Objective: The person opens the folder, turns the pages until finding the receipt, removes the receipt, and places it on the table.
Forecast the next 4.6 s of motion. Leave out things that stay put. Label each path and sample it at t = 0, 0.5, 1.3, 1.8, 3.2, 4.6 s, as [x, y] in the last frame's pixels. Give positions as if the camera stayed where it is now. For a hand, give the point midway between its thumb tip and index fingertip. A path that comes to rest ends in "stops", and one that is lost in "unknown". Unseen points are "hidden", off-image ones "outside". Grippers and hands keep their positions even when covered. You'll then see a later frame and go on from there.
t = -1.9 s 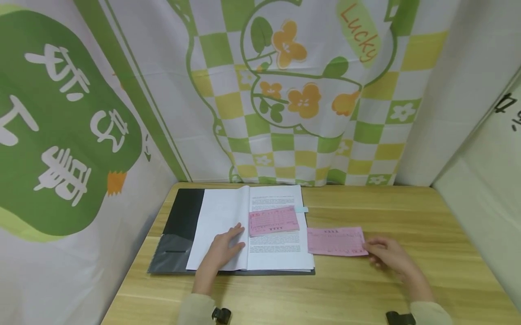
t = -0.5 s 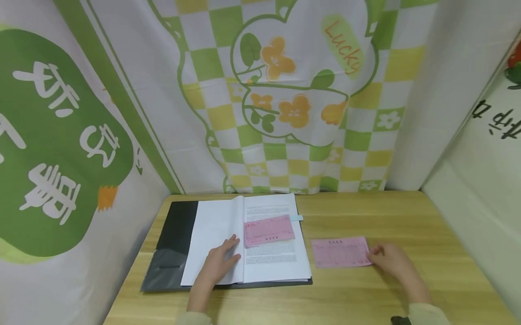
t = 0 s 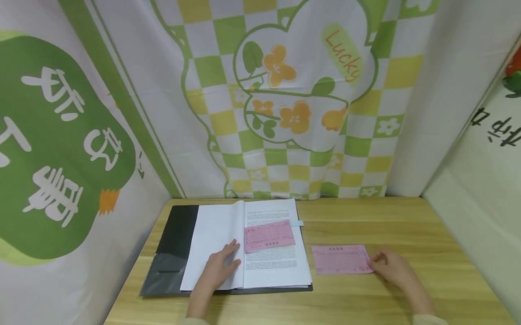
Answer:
right hand: [371, 260] [373, 260] [360, 243] [338, 232] [302, 226] [296, 229]

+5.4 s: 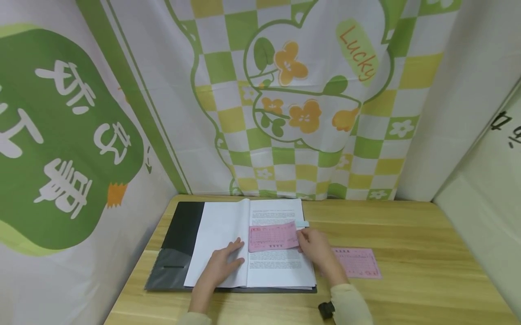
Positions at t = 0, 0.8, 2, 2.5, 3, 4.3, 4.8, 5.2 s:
pink receipt: [274, 237] [273, 236] [278, 236] [282, 237] [286, 237] [301, 243] [318, 243] [331, 245]
right hand: [299, 232] [298, 234] [304, 237] [308, 238] [311, 238] [328, 245] [345, 247] [359, 251]

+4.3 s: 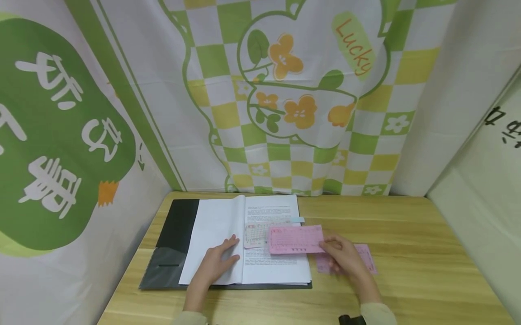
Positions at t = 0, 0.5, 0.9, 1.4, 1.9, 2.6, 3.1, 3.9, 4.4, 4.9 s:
pink receipt: [296, 239] [315, 240] [330, 243] [340, 251] [346, 253] [346, 255] [344, 257] [340, 258] stops
right hand: [324, 241] [340, 243] [354, 247] [361, 255] [368, 259] [370, 263] [372, 267] stops

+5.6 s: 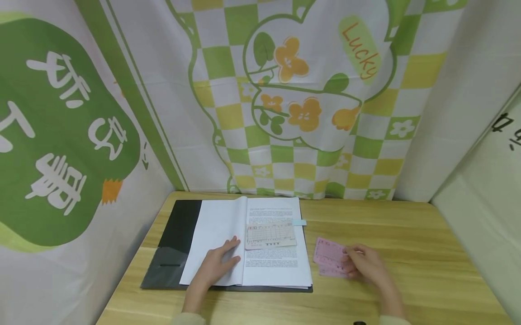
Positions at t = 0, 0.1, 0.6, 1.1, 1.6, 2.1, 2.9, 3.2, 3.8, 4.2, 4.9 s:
right hand: [347, 249] [341, 246] [317, 239] [307, 236] [303, 235] [301, 234] [297, 235] [296, 238] [296, 241] stops

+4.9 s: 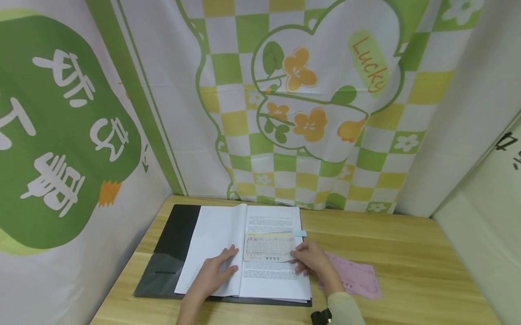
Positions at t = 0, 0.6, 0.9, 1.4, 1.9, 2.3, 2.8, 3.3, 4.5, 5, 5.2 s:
white receipt: [269, 249] [269, 249] [269, 250] [272, 250] [284, 251] [294, 252] [311, 256] [327, 262] [348, 272] stops
right hand: [296, 252] [296, 252] [296, 252] [296, 252] [310, 255] [321, 256] [338, 262] [355, 270] [375, 281] [378, 288] [378, 289]

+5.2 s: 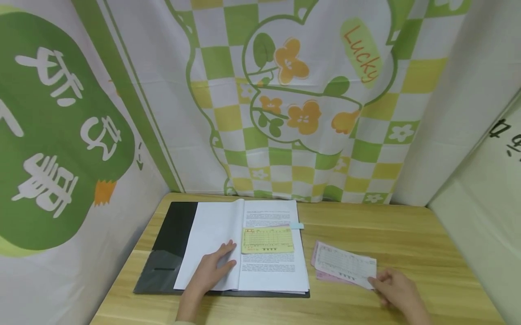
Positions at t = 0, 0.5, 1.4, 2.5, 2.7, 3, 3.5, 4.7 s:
white receipt: [345, 265] [346, 265] [346, 266] [358, 269] stops
right hand: [375, 279] [374, 280] [375, 274] [328, 244] [319, 242] [312, 240] [305, 236] [299, 231]

